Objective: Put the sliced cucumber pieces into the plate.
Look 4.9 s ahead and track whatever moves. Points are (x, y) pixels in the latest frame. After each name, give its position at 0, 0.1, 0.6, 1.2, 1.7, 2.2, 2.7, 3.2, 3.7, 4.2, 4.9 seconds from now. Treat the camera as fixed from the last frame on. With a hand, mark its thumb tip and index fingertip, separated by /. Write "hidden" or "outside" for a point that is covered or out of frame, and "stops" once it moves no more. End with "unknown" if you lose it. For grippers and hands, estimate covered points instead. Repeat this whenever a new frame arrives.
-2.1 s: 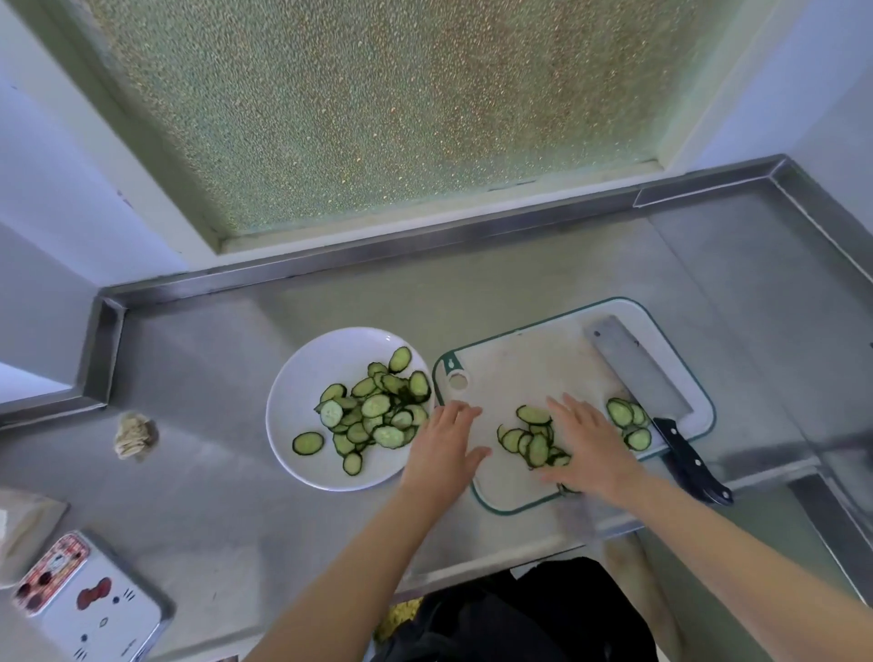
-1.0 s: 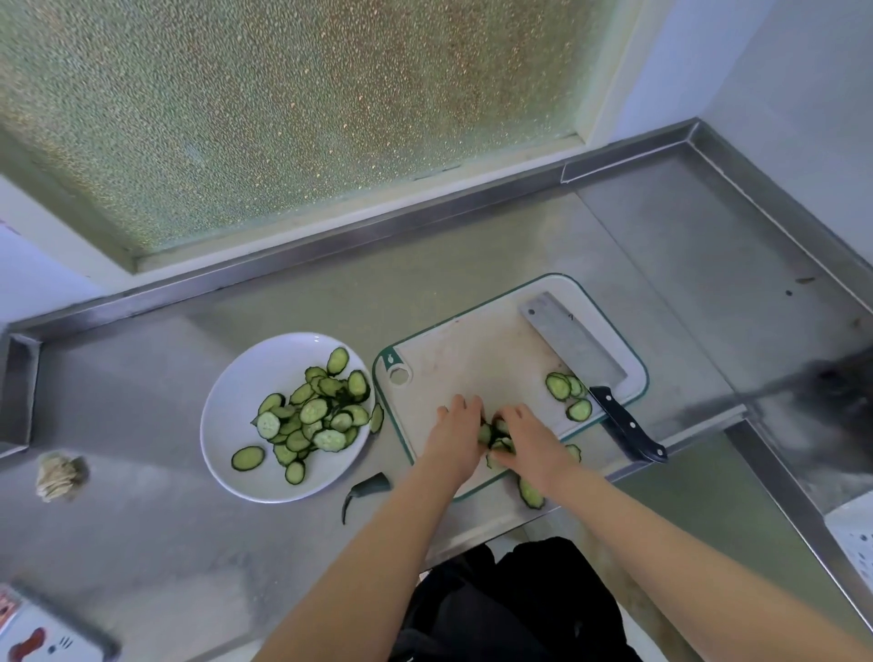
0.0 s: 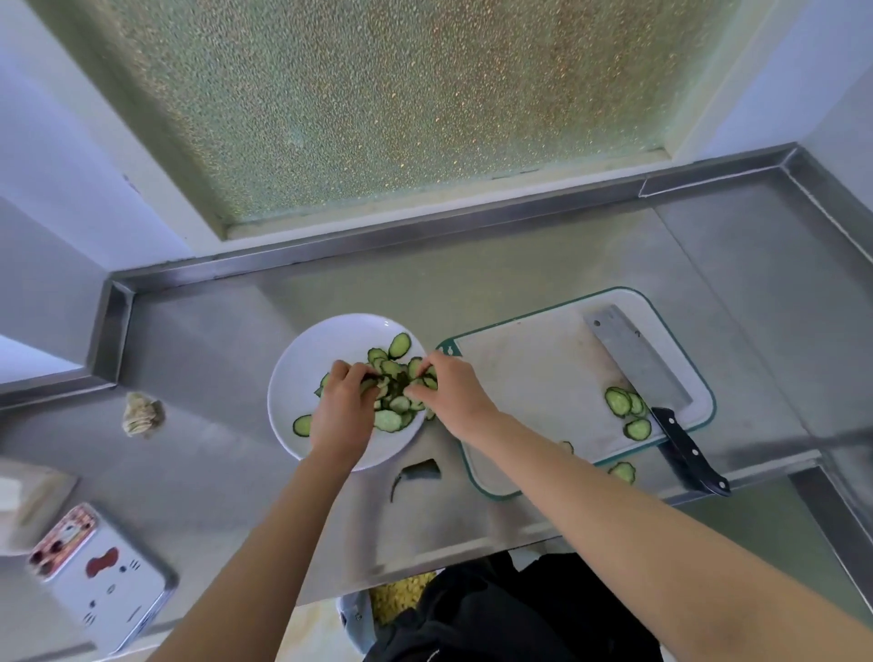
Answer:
handful of cucumber slices: (396, 382) (377, 386) (386, 386) (386, 386) (386, 386) (386, 386) (386, 386) (386, 386) hidden hidden hidden
small bunch of cucumber slices: (628, 410) (628, 410) (628, 410) (603, 411) (627, 428) (621, 429) (594, 432) (578, 445) (512, 414) (412, 388) (407, 382)
few stacked cucumber slices: hidden hidden hidden hidden hidden (585, 444) (565, 464) (539, 469) (434, 411) (347, 400) (344, 391)
left hand: (370, 386)/(374, 373) (348, 393)/(351, 377) (378, 389)/(376, 353) (555, 470)/(563, 428) (580, 442)/(601, 399) (583, 465)/(590, 425) (568, 472)/(565, 444) (540, 478)/(542, 462) (443, 417)/(441, 408) (353, 404)/(350, 396) (381, 417)/(389, 387)
right hand: (406, 386)/(417, 373) (390, 384)/(401, 368) (454, 386)/(449, 353) (606, 430)/(598, 386) (629, 430)/(640, 391) (619, 431)/(626, 388) (599, 438)/(595, 416) (576, 447)/(576, 443) (508, 415)/(511, 414) (410, 388)/(410, 392) (404, 391)/(399, 363)

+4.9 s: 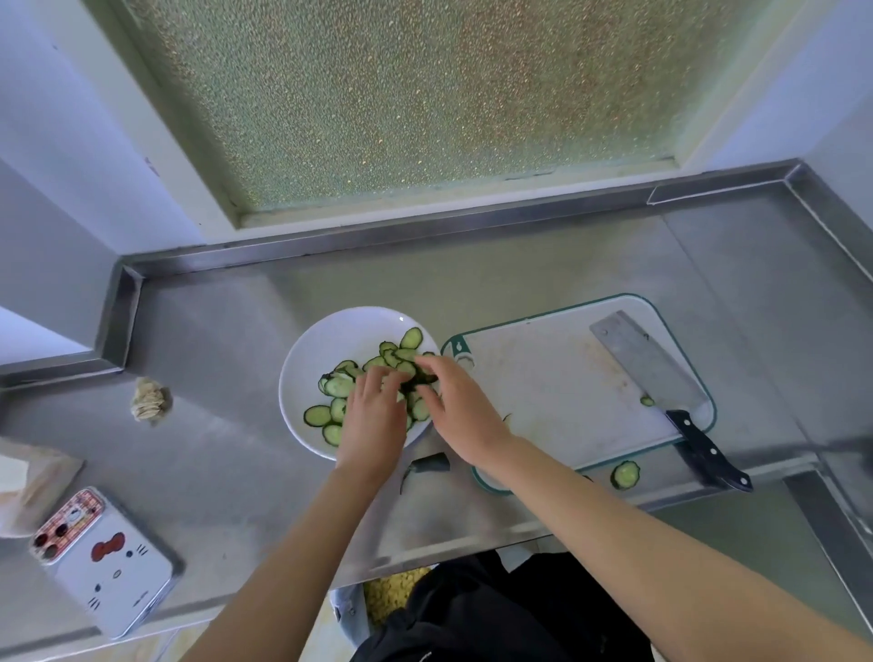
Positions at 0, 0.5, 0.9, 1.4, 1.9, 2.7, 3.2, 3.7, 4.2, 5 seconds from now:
cleaver with black handle: (663, 393) (662, 391) (670, 383) (572, 416) (566, 407) (644, 486) (615, 495) (615, 518) (614, 542) (591, 526)
large oval cucumber slice: (583, 496) (583, 496) (583, 496) (583, 496) (583, 496) (583, 496) (583, 496) (583, 496) (583, 496) (555, 514)
oval cucumber slice: (625, 475) (625, 475) (625, 475) (625, 475) (625, 475) (625, 475) (625, 475) (625, 475) (585, 489) (586, 491)
thin pale cucumber slice: (562, 489) (562, 489) (562, 489) (562, 489) (562, 489) (562, 489) (562, 489) (562, 489) (562, 489) (527, 476)
tiny round cucumber slice: (647, 400) (647, 400) (647, 400) (556, 413) (470, 459) stops
left hand: (394, 408)/(403, 380) (493, 460)/(489, 412) (495, 470)/(471, 417) (488, 450)/(465, 415) (487, 458)/(471, 427) (518, 458)/(515, 421) (536, 487)/(546, 453) (523, 477)/(539, 432) (509, 506)/(517, 470) (480, 459)/(486, 447)
right hand: (421, 382)/(415, 355) (669, 447)/(696, 426) (696, 439)/(689, 420) (614, 468)/(605, 439) (612, 455)/(598, 430) (649, 570)/(651, 537) (601, 601)/(605, 588) unknown

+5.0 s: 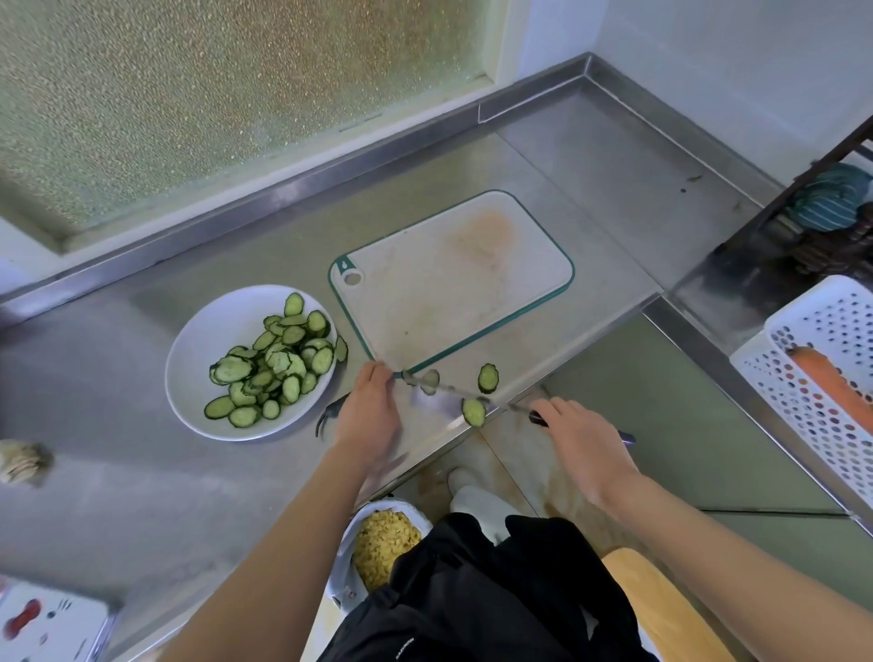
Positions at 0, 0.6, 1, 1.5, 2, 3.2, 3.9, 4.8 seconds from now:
cleaver with black handle: (502, 405) (449, 352) (458, 342) (472, 381) (477, 411) (502, 417) (483, 423) (470, 429)
dark cucumber end with stem: (333, 410) (333, 410) (333, 410) (351, 398) (360, 403) (399, 480) (442, 480) (441, 477)
large oval cucumber slice: (473, 411) (441, 472) (422, 508) (422, 508) (422, 508) hidden hidden hidden
oval cucumber slice: (487, 378) (487, 378) (487, 378) (487, 378) (487, 378) (487, 378) (487, 378) (421, 470)
thin pale cucumber slice: (430, 381) (425, 331) (423, 333) (453, 371) (483, 410) (418, 416) stops
narrow oval cucumber slice: (341, 349) (333, 338) (314, 328) (294, 362) (294, 362) hidden hidden hidden
thin cucumber sliver: (409, 355) (409, 355) (409, 355) (402, 375) hidden (402, 410) stops
left hand: (388, 385)/(392, 375) (338, 373)/(342, 342) (313, 366)/(324, 345) (342, 392)/(343, 382) (360, 406)/(362, 392) (390, 447)/(409, 452) (420, 474)/(446, 461) (414, 468)/(441, 451)
right hand: (567, 434)/(531, 404) (490, 379)/(477, 360) (500, 376)/(487, 355) (525, 419)/(499, 391) (549, 465)/(509, 428) (541, 468)/(527, 441) (518, 450)/(504, 428) (505, 445)/(492, 428)

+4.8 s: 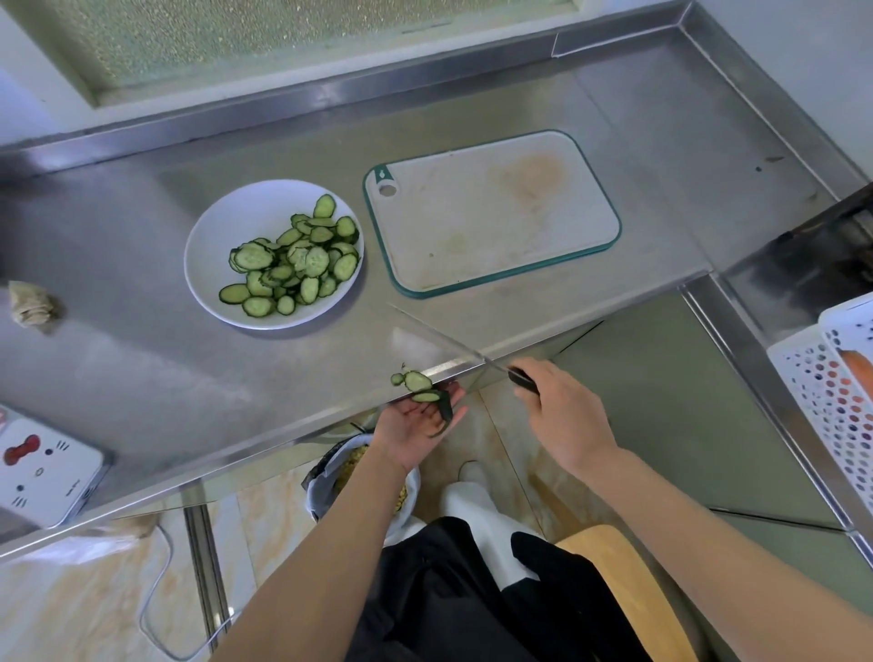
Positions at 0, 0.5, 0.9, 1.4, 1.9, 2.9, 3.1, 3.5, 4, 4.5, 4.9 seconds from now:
cleaver with black handle: (486, 360) (455, 390) (481, 382) (479, 390) (471, 401) (497, 380) (492, 383) (479, 330) (450, 258) (435, 274) (435, 274)
dark cucumber end with stem: (445, 407) (432, 412) (431, 418) (428, 424) (426, 430) (435, 424) (433, 419) hidden hidden hidden hidden
oval cucumber slice: (426, 396) (419, 408) (414, 418) (411, 422) (408, 428) (425, 421) (421, 417) hidden hidden hidden hidden
thin pale cucumber slice: (417, 381) (418, 394) (418, 402) (416, 407) (418, 411) hidden hidden hidden hidden hidden hidden
tiny round cucumber slice: (397, 379) (394, 387) (401, 428) (399, 431) (397, 433) hidden hidden hidden hidden hidden hidden
thin cucumber sliver: (402, 369) (413, 377) (422, 384) (428, 378) (417, 393) hidden hidden hidden hidden hidden hidden
left hand: (418, 395)/(448, 384) (408, 405)/(434, 392) (406, 403)/(432, 388) (407, 405)/(433, 397) (410, 402)/(428, 394) (429, 383)/(448, 384) (425, 376)/(441, 384) (392, 373)/(403, 398) (357, 367)/(357, 371) (376, 443)/(370, 441) (361, 481)/(346, 439)
right hand: (519, 383)/(508, 364) (505, 396)/(481, 383) (517, 398)/(504, 382) (514, 416)/(502, 406) (504, 424)/(503, 430) (524, 402)/(552, 425) (517, 406)/(543, 429) (507, 366)/(488, 341) (463, 299)/(451, 272) (410, 384)/(388, 345) (420, 381)/(388, 344)

